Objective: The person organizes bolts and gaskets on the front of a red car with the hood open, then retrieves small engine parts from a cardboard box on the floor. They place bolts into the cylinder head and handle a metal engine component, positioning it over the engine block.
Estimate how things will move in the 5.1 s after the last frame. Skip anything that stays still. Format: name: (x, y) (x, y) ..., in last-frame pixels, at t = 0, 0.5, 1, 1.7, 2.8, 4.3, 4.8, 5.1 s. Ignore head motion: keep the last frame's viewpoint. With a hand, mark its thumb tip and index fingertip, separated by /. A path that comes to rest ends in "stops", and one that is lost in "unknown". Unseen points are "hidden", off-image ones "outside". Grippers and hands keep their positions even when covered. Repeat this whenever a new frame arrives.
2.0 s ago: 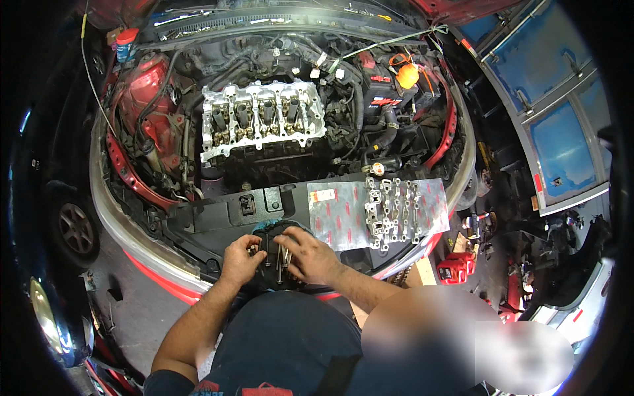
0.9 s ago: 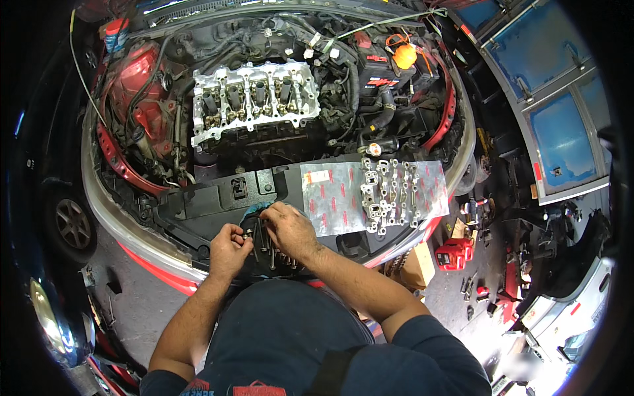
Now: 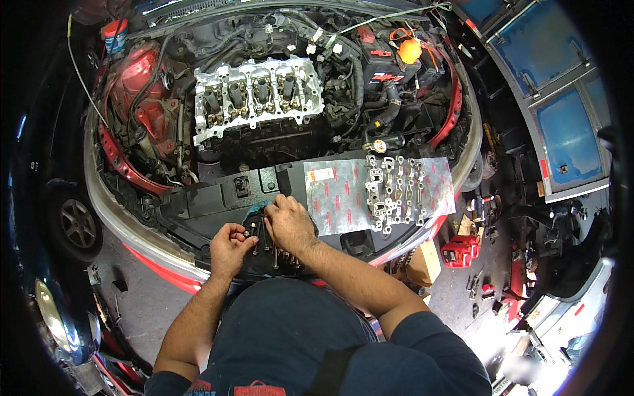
left hand: (254, 240)/(244, 232) (247, 230)/(242, 221) (248, 235)/(245, 225) (259, 230)/(255, 219) (263, 236)/(255, 209) (263, 244)/(262, 237) (268, 244)/(267, 237) (272, 246)/(272, 238)
right hand: (268, 221)/(270, 212) (259, 225)/(261, 216) (319, 222)/(320, 213) (319, 230)/(321, 221) (318, 230)/(319, 221) (304, 248)/(306, 231) stops

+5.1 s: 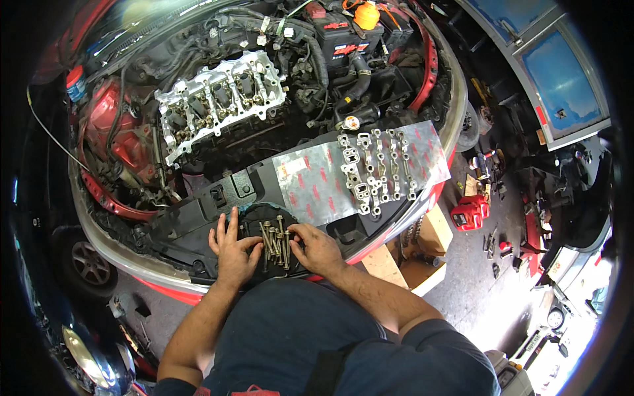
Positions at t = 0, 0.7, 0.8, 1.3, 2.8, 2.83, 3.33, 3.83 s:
left hand: (261, 248)/(259, 241) (262, 239)/(254, 242) (255, 239)/(248, 242) (249, 243)/(247, 234) (180, 213)/(172, 202) (176, 215)/(169, 204) (278, 207)/(268, 198) (265, 222)/(266, 202)
right hand: (293, 243)/(292, 229) (297, 243)/(299, 225) (299, 243)/(300, 225) (304, 242)/(305, 225) (352, 366)/(350, 366) (356, 366)/(354, 366) (377, 390)/(377, 384) outside/(366, 395)

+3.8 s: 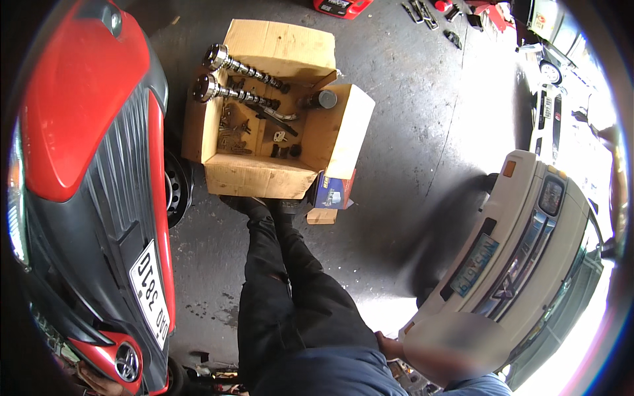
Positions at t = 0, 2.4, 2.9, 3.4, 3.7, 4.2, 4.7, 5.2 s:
right hand: (369, 355)/(372, 338) (325, 312)/(348, 294) (316, 309)/(336, 289) (318, 306)/(336, 286) (321, 297)/(333, 278) (329, 258)/(335, 234) (132, 338)/(128, 317) (43, 300)/(33, 278)

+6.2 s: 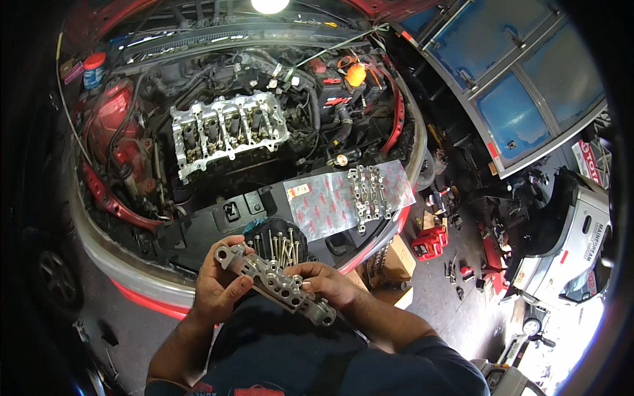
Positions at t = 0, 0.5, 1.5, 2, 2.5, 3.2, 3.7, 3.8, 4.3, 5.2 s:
wide aluminum camshaft bearing cap: (275, 284) (263, 319) (237, 306) (244, 300) (225, 235) (170, 133) (172, 137) stops
left hand: (249, 278)/(239, 236) (224, 308)/(214, 277) (199, 290)/(191, 259) (203, 282)/(199, 256) (191, 254)/(186, 237) (160, 248)/(154, 239) (160, 249)/(155, 240) (160, 248)/(155, 240) (159, 246)/(153, 238) (162, 225)/(156, 214)
right hand: (303, 285)/(281, 277) (292, 304)/(272, 301) (278, 304)/(255, 290) (281, 300)/(256, 293) (258, 251)/(247, 244) (176, 152)/(182, 138) (179, 159)/(184, 143) (181, 159)/(186, 143) (182, 158)/(188, 144) (257, 175)/(261, 164)

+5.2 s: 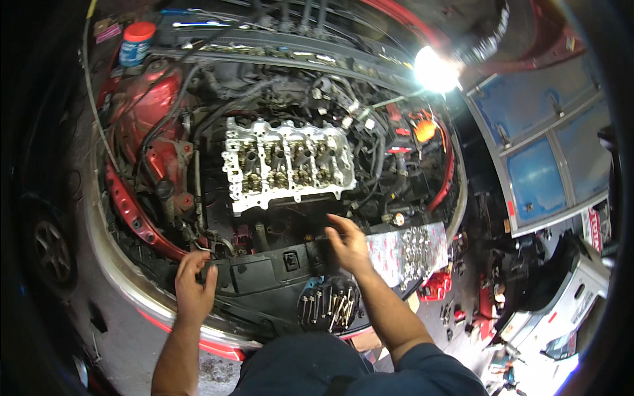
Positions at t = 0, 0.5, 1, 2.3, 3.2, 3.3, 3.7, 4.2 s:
left hand: (212, 267)/(205, 254) (229, 184)/(228, 183) (225, 176)/(228, 179) (217, 176)/(218, 177) (228, 201)/(230, 196) (235, 213)/(235, 205) (234, 201)/(233, 193) (208, 171)/(210, 175)
right hand: (327, 229)/(331, 216) (395, 288)/(396, 280) (396, 272)/(397, 264) (359, 250)/(369, 236) (363, 250)/(371, 236) stops

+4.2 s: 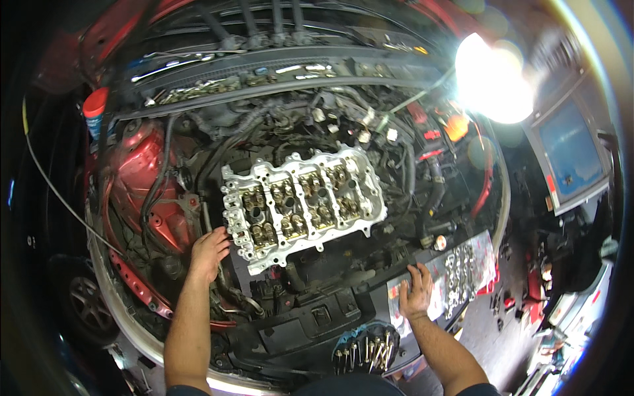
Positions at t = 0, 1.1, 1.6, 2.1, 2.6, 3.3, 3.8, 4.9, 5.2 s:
wide aluminum camshaft bearing cap: (237, 223) (233, 217) (234, 218) (236, 220) (232, 210) (235, 213) (238, 220) stops
narrow aluminum camshaft bearing cap: (450, 284) (450, 284) (450, 284) (450, 284) (450, 284) (449, 275) (277, 209) (269, 206) (271, 204)
left hand: (217, 227)/(222, 227) (234, 218)/(240, 225) (236, 218)/(240, 224) (236, 224)/(235, 223) (228, 213)/(230, 210) (232, 214)/(235, 211) (243, 218)/(243, 214) stops
right hand: (404, 285)/(411, 267) (410, 286)/(415, 270) (408, 287)/(414, 269) (405, 287)/(410, 268) (448, 273)/(450, 267) (437, 291)/(446, 285) (288, 221)/(300, 214) (279, 219)/(286, 212) (277, 217)/(286, 208)

